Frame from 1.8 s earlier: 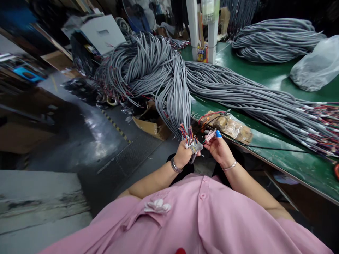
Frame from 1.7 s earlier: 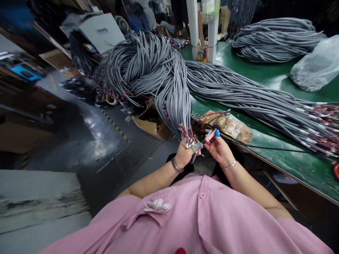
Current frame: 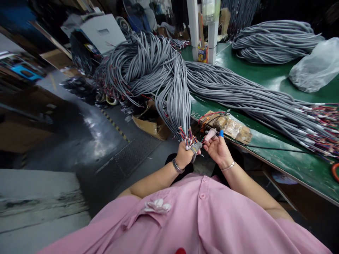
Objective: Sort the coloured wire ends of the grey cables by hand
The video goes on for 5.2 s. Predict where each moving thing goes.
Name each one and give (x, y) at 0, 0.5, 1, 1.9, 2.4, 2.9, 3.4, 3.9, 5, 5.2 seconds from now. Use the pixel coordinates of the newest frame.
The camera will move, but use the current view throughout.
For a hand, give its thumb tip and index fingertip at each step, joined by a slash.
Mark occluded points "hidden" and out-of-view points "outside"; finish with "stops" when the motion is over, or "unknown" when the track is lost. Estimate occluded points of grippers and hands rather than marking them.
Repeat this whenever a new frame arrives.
bunch of grey cables with coloured wire ends: (177, 107) (175, 107) (172, 112) (168, 113) (173, 112) (174, 111) (174, 111) (174, 111) (175, 109) (175, 108)
left hand: (201, 144)/(199, 151) (199, 146)/(202, 145) (200, 155)/(200, 148) (194, 158)/(199, 150) unknown
right hand: (220, 131)/(211, 135) (213, 142)/(209, 145) (196, 154)/(195, 149) (202, 156)/(201, 154) (198, 153)/(198, 153) (201, 151)/(200, 149) (200, 149)/(202, 149) (200, 150)/(200, 149) (203, 152)/(204, 152) (204, 151)/(202, 147)

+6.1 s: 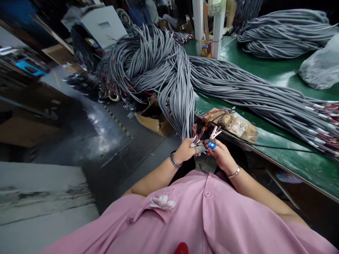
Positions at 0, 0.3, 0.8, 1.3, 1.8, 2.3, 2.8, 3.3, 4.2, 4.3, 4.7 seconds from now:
left hand: (206, 149)/(201, 151) (205, 153)/(201, 154) (206, 154)/(202, 154) (215, 145)/(209, 149) (215, 147)/(208, 151) (214, 148)/(208, 151) (214, 144)/(209, 150) (213, 146)/(207, 151) (212, 144)/(208, 150) (212, 144)/(207, 150) (208, 142)/(205, 147)
right hand: (209, 144)/(208, 144) (209, 145)/(209, 140) (210, 144)/(210, 139) (223, 130)/(212, 136) (222, 127)/(210, 131) (224, 128)/(214, 132) (222, 127)/(214, 131) (226, 128)/(214, 132) (222, 130)/(215, 131) (225, 129)/(215, 133) (220, 129)/(214, 131)

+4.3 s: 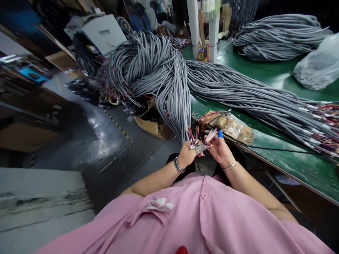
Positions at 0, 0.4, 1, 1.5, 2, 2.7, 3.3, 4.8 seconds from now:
left hand: (207, 147)/(203, 153) (203, 144)/(200, 150) (205, 145)/(202, 149) (204, 147)/(201, 150) (204, 155)/(201, 157) (205, 156)/(202, 157) (201, 150)/(200, 154) (200, 146)/(199, 151)
right hand: (220, 131)/(210, 135) (215, 132)/(210, 133) (217, 129)/(211, 133) (220, 132)/(208, 138) (204, 150)/(204, 150) (204, 151)/(204, 151) (204, 147)/(203, 147) (203, 150)/(204, 151)

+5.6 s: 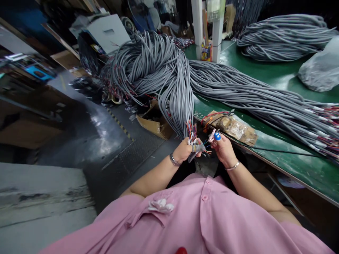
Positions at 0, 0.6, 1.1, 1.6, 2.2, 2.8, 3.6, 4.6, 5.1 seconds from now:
left hand: (206, 147)/(202, 150) (210, 147)/(205, 150) (208, 148)/(204, 152) (211, 146)/(208, 153) (208, 148)/(205, 154) (209, 144)/(207, 150) (206, 156)/(202, 157) (204, 149)/(202, 152) (206, 152)/(203, 154)
right hand: (216, 134)/(213, 139) (222, 130)/(212, 134) (219, 132)/(213, 135) (218, 129)/(212, 134) (224, 131)/(213, 135) (219, 131)/(214, 134) (205, 151)/(204, 151) (207, 147)/(208, 149) (205, 147)/(207, 148)

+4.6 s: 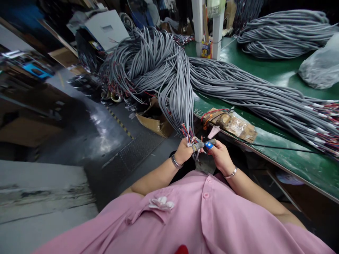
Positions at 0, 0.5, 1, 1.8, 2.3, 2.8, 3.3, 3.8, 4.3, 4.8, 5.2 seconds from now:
right hand: (207, 144)/(208, 146) (205, 143)/(206, 144) (206, 144)/(207, 145) (203, 144)/(205, 143) (206, 143)/(209, 145) (211, 140)/(206, 144) (206, 144)/(205, 145) (205, 144)/(205, 144) (218, 136)/(212, 140) (220, 128)/(212, 131) (225, 128)/(212, 132)

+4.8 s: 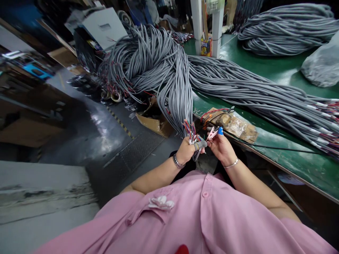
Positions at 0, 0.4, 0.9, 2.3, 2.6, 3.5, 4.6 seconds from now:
left hand: (206, 142)/(204, 149) (206, 145)/(203, 150) (205, 143)/(203, 145) (205, 149)/(203, 152) (205, 152)/(202, 154) (204, 149)/(201, 154) (210, 146)/(206, 151)
right hand: (219, 129)/(212, 132) (225, 128)/(211, 133) (220, 129)/(212, 133) (209, 148)/(207, 146) (205, 148)/(205, 148) (209, 141)/(210, 143) (225, 128)/(213, 134)

